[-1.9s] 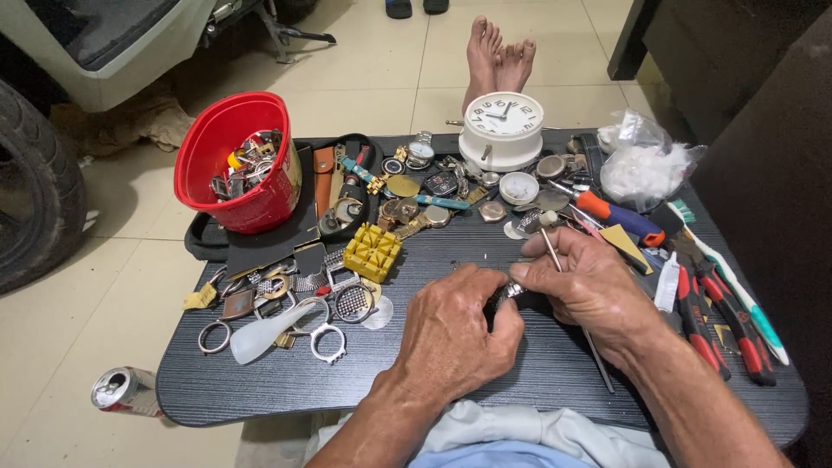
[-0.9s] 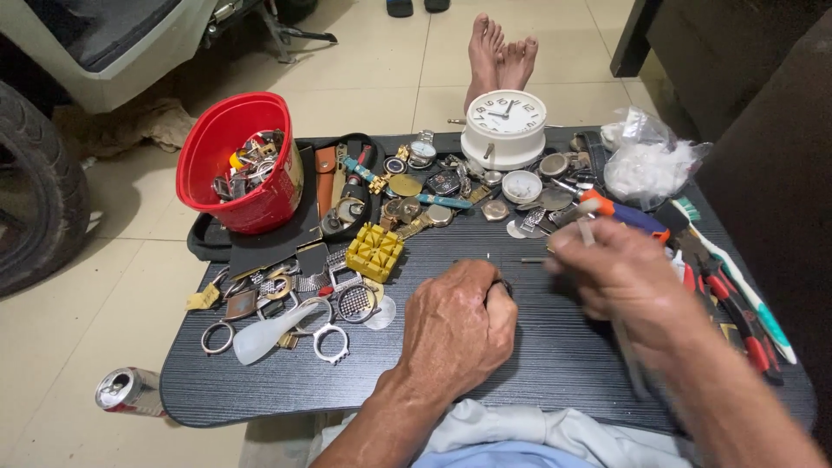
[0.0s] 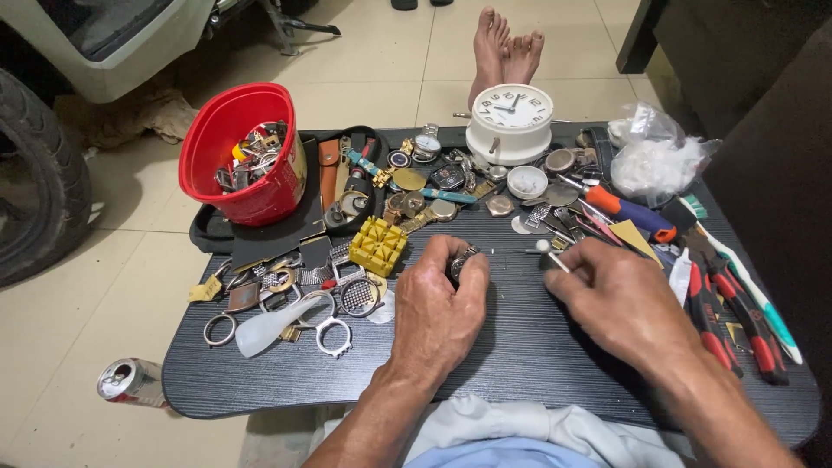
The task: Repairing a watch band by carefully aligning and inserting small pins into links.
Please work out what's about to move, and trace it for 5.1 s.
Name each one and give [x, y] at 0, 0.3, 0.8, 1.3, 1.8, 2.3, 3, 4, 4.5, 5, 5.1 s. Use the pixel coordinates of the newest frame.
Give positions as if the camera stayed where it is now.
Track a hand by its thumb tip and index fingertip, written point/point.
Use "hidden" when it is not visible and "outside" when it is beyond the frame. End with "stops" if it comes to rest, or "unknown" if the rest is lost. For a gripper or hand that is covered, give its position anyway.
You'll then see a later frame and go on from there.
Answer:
black metal-band wristwatch: [460, 263] [466, 256] [466, 260] [445, 239] [415, 233] [427, 238] [426, 232] stops
small watchmaker's hammer: [562, 266] [592, 254] [672, 309] [572, 255] [585, 245] [657, 293] stops
left hand: [478, 263]/[476, 263] [482, 263]/[478, 248] [486, 263]/[487, 259] [446, 243]/[458, 242] [411, 238]/[424, 236] [420, 240]/[439, 240] stops
right hand: [552, 281]/[560, 287] [603, 270]/[604, 257] [546, 280]/[542, 276] [586, 258]/[595, 246] [606, 259]/[603, 254] [471, 261]/[466, 255] [557, 282]/[535, 258] [547, 277]/[518, 248] [531, 287]/[496, 264] [542, 287]/[514, 263] [544, 276]/[532, 249]

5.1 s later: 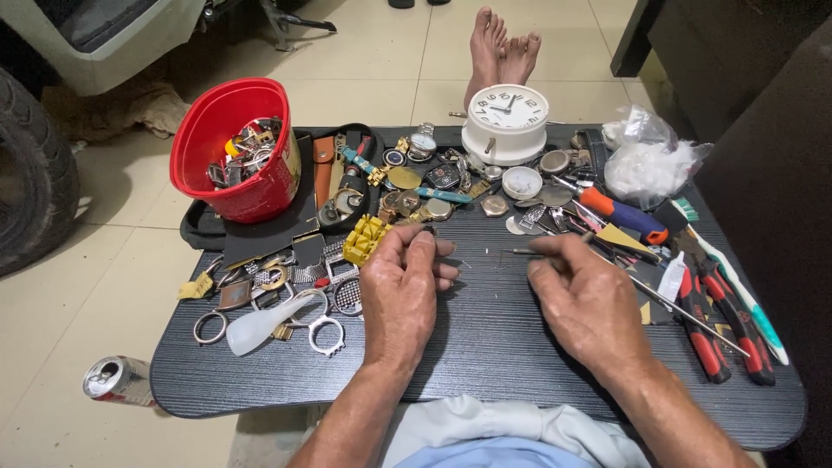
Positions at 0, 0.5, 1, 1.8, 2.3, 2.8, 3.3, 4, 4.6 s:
black metal-band wristwatch: [428, 230] [431, 232] [424, 234] [388, 231] [391, 229] [394, 229] [413, 232] [494, 265] [502, 270]
left hand: [421, 236]/[434, 235] [424, 238]/[437, 234] [417, 239]/[432, 234] [389, 238]/[396, 232] [391, 237]/[398, 230] [393, 237]/[401, 229] [414, 241]/[421, 233] [488, 269]/[498, 275] [493, 276]/[502, 283]
right hand: [543, 276]/[530, 249] [526, 281]/[492, 265] [538, 283]/[514, 249] [482, 291]/[475, 283] [535, 319]/[524, 301] [534, 316]/[519, 294] [528, 289]/[531, 260] [530, 270]/[530, 244] [523, 280]/[530, 233]

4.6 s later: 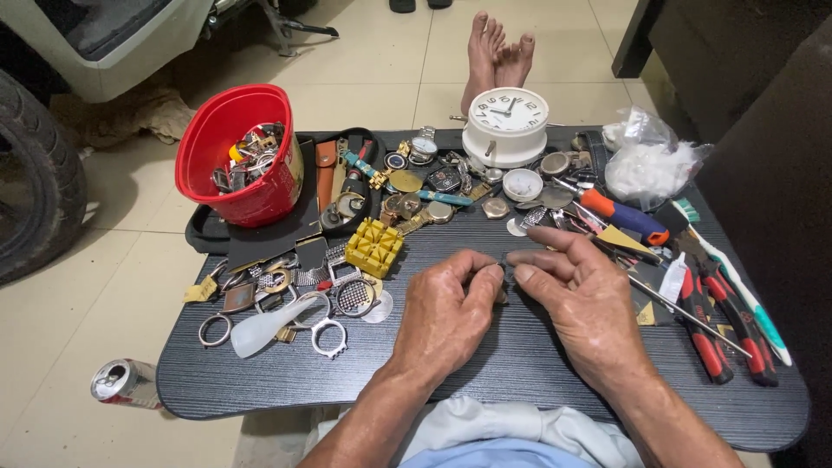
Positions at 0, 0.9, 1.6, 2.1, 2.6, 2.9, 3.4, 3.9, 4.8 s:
black metal-band wristwatch: [502, 270] [494, 264] [497, 264] [457, 255] [461, 246] [465, 244] [459, 257] [506, 263] [502, 268]
left hand: [493, 277]/[501, 284] [492, 274]/[498, 273] [490, 270]/[507, 284] [430, 225]/[451, 218] [439, 220]/[449, 209] [443, 220]/[468, 202] [455, 230]/[473, 232] [498, 270]/[506, 263] [489, 277]/[496, 270]
right hand: [522, 281]/[529, 233] [510, 279]/[500, 265] [509, 278]/[501, 267] [526, 263]/[533, 243] [502, 279]/[488, 275] [491, 297]/[486, 300] [521, 278]/[518, 234] [525, 268]/[520, 244] [514, 270]/[511, 255]

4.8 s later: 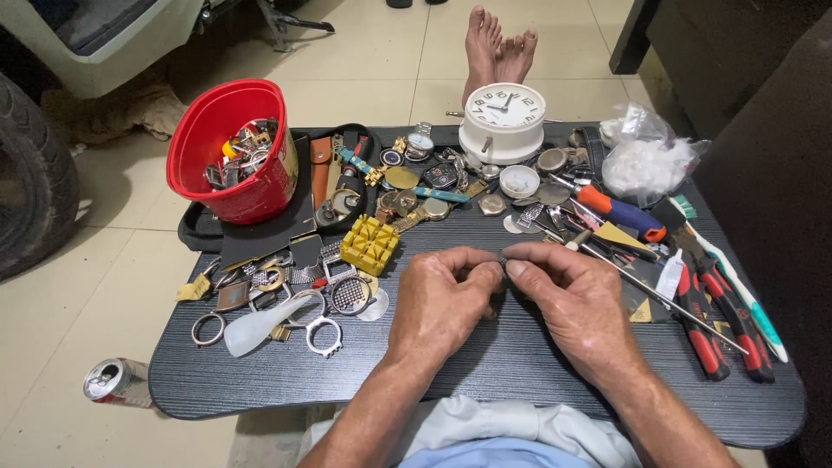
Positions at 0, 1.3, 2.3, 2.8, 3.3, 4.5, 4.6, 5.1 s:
black metal-band wristwatch: [501, 266] [433, 258] stops
tiny watch band pin: hidden hidden hidden [463, 271] [463, 271] hidden hidden [497, 257]
left hand: [487, 275]/[494, 268] [428, 241]/[436, 244] stops
right hand: [512, 268]/[509, 253] [479, 271]/[480, 265] [478, 268]/[477, 267] [484, 262]/[482, 268] [479, 271]/[463, 260] [480, 264]/[478, 265] [486, 259]/[483, 251] [502, 266]/[501, 255]

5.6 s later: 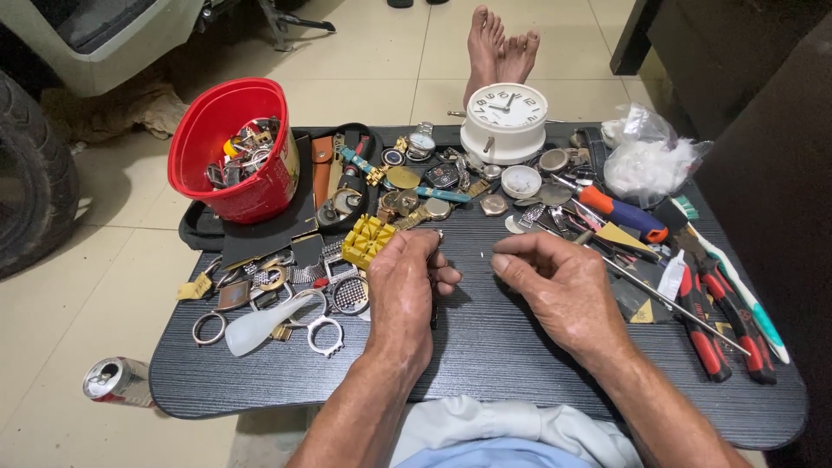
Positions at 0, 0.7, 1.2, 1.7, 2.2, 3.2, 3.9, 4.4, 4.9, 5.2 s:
tiny watch band pin: [495, 255] [503, 251] [517, 244] hidden hidden hidden hidden hidden hidden hidden
right hand: [498, 266]/[500, 247] [508, 265]/[510, 243] [526, 252]/[529, 230] [503, 259]/[512, 231] [504, 261]/[514, 226] [507, 328]/[490, 303] [506, 304]/[512, 275] [500, 292]/[514, 265] [530, 263]/[532, 244] [534, 277]/[522, 260]

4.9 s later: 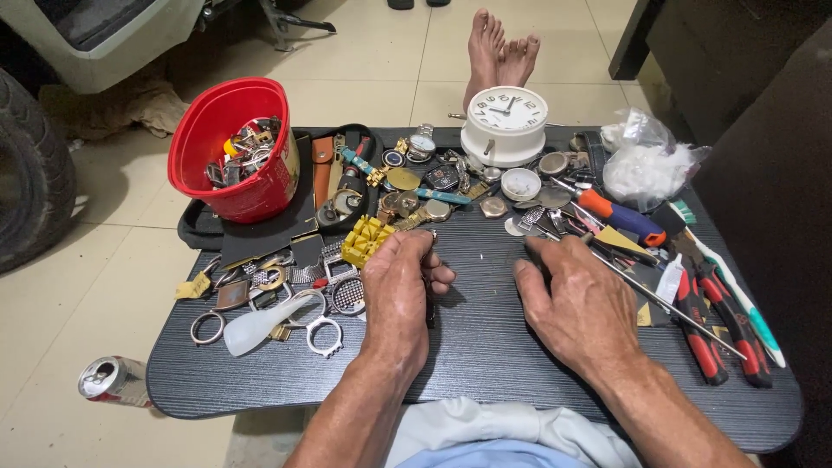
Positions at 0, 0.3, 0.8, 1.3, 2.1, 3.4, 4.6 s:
black metal-band wristwatch: [429, 261] [430, 262] [429, 263] [430, 263] [429, 263] [430, 263] [485, 248]
left hand: [426, 240]/[432, 245] [427, 241]/[433, 244] [427, 242]/[439, 245] [427, 241]/[439, 248] [426, 240]/[432, 245] [427, 241]/[433, 245] [479, 248]/[489, 251]
right hand: [529, 265]/[530, 246] [532, 278]/[520, 261] [515, 314]/[512, 299] [525, 287]/[523, 273] [515, 266]/[510, 263] [523, 258]/[515, 250] [515, 257]/[520, 247]

